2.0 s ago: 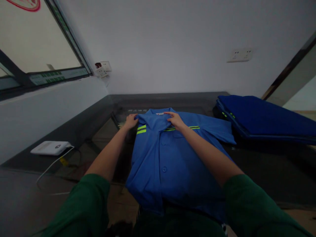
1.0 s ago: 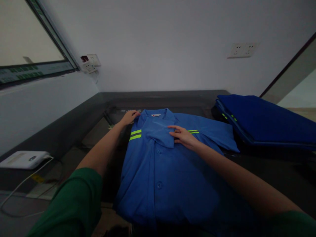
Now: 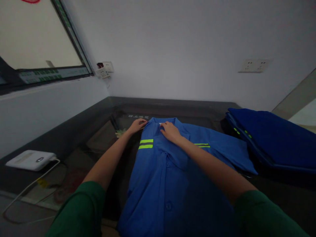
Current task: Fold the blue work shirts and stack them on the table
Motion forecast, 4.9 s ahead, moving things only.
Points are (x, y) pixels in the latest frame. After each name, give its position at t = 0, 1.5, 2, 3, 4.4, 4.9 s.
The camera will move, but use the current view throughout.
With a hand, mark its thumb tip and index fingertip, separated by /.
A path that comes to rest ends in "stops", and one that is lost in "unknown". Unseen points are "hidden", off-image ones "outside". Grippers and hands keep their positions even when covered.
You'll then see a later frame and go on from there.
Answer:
left hand: (146, 122)/(147, 123) (138, 119)/(139, 119) outside/(130, 233) outside unknown
right hand: (161, 130)/(160, 126) (157, 130)/(154, 127) (142, 127)/(141, 122) (170, 127)/(175, 129) (176, 149)/(169, 138) (175, 156)/(168, 142)

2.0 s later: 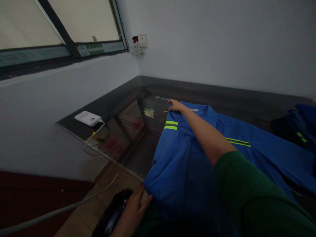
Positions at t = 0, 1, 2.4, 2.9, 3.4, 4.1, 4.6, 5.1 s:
blue work shirt with neon stripes: (206, 167) (201, 160) (200, 163) (200, 165) (199, 160) (196, 161) (199, 160) (200, 161)
left hand: (150, 195)/(151, 193) (152, 232)/(152, 216) unknown
right hand: (169, 110)/(168, 105) (200, 114)/(205, 118) (204, 139)/(198, 125) (202, 145)/(196, 130) (203, 143)/(199, 128) (202, 144)/(196, 133) (208, 138)/(209, 129) (187, 138)/(184, 137)

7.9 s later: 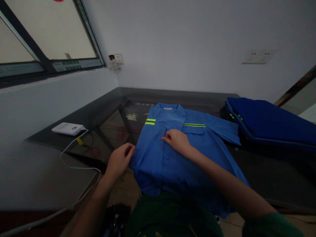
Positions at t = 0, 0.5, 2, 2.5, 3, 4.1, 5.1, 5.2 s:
left hand: (136, 146)/(137, 148) (135, 150)/(134, 154) (138, 179)/(139, 176) (136, 180)/(142, 179) (141, 181)/(138, 172) (136, 190)/(132, 190) (166, 127)/(166, 127) (166, 126)/(166, 125)
right hand: (162, 138)/(166, 140) (162, 150)/(163, 152) (160, 194)/(164, 186) (156, 191)/(153, 194) (152, 184)/(147, 183) unknown

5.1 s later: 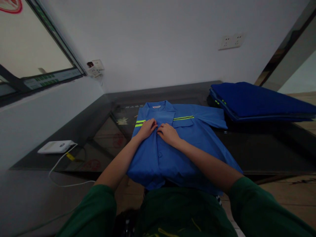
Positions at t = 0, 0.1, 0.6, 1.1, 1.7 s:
left hand: (157, 125)/(156, 125) (156, 124)/(156, 124) (157, 125)/(159, 119) (157, 127)/(159, 119) (153, 123)/(156, 118)

